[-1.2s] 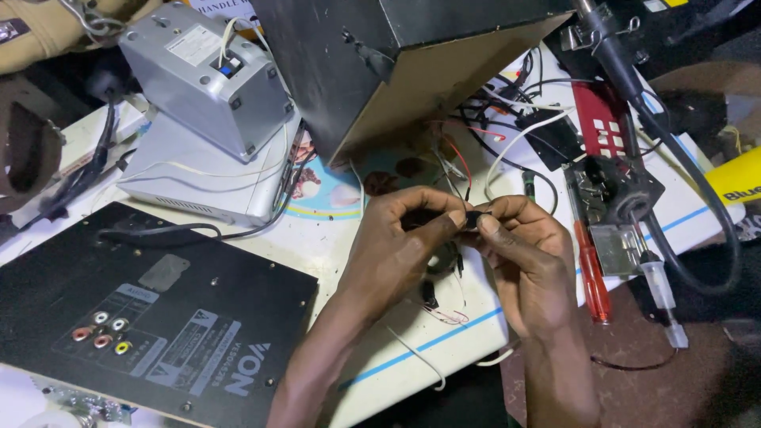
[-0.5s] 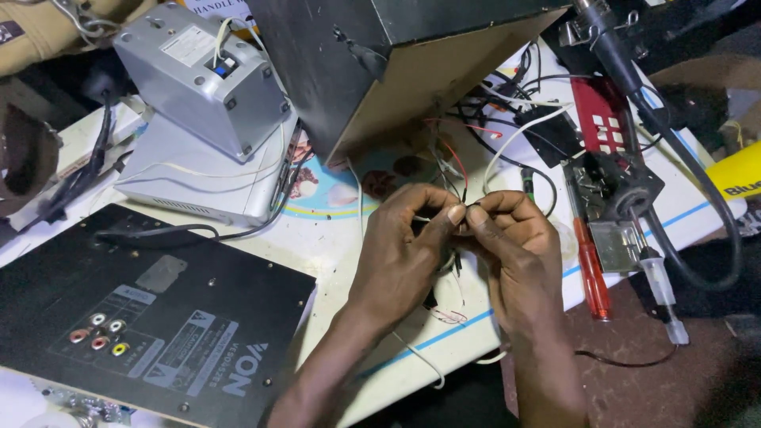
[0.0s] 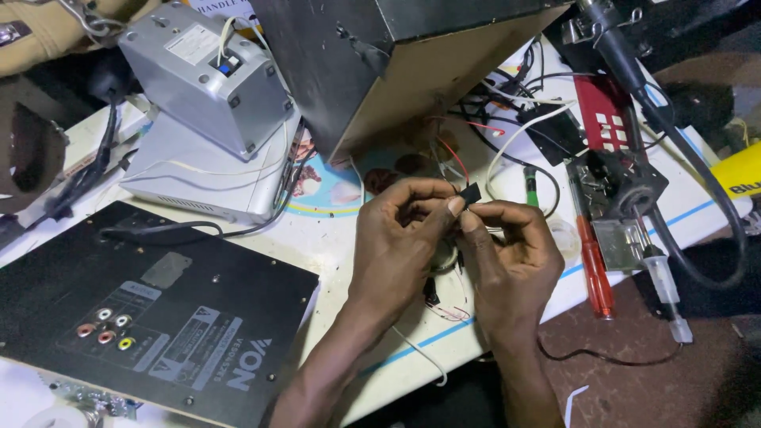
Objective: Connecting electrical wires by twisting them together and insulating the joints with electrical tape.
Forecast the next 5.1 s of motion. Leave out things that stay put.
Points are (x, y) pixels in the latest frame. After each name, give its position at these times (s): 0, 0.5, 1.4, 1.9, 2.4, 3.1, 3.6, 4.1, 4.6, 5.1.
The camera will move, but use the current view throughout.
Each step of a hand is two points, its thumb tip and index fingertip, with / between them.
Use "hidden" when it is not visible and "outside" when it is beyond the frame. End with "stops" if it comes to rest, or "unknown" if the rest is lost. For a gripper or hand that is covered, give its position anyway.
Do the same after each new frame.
piece of black electrical tape: (468, 195) (464, 204) (458, 214) (454, 217) (460, 209) (458, 211) (454, 206) (457, 213) (465, 215) (463, 211)
thin spliced electrical wire: (458, 222) (459, 223) (455, 229) (450, 228) (450, 223) (449, 231) (448, 228) (454, 234) (458, 233) (455, 239)
left hand: (460, 204)/(456, 194) (458, 205)/(467, 192) (459, 203)/(454, 208) (455, 203)/(452, 219) (450, 207)/(452, 210) (452, 209)/(450, 209) (441, 208)/(457, 194) (452, 217)/(455, 218) (447, 219)/(466, 211) (452, 218)/(458, 208)
right hand: (468, 213)/(483, 209) (475, 208)/(476, 206) (462, 220)/(468, 216) (455, 224)/(460, 216) (459, 213)/(466, 210) (449, 212)/(468, 224) (461, 212)/(466, 219) (465, 223)/(471, 214) (458, 226)/(475, 212) (466, 222)/(473, 219)

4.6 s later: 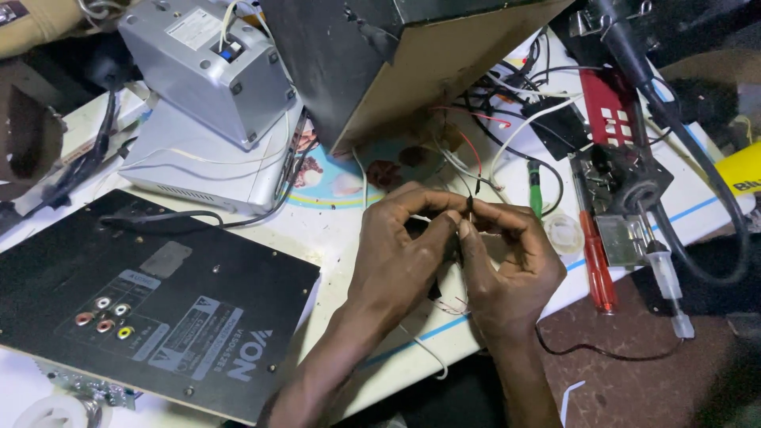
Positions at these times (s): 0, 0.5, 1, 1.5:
piece of black electrical tape: (468, 207) (467, 203) (456, 214) (446, 209)
thin spliced electrical wire: (461, 226) (458, 232) (452, 233) (441, 226)
left hand: (451, 210)/(470, 203) (456, 210)/(461, 200) (450, 205)/(449, 214) (440, 201)/(440, 202)
right hand: (462, 219)/(478, 205) (469, 215)/(476, 211) (453, 216)/(470, 210) (441, 214)/(450, 210)

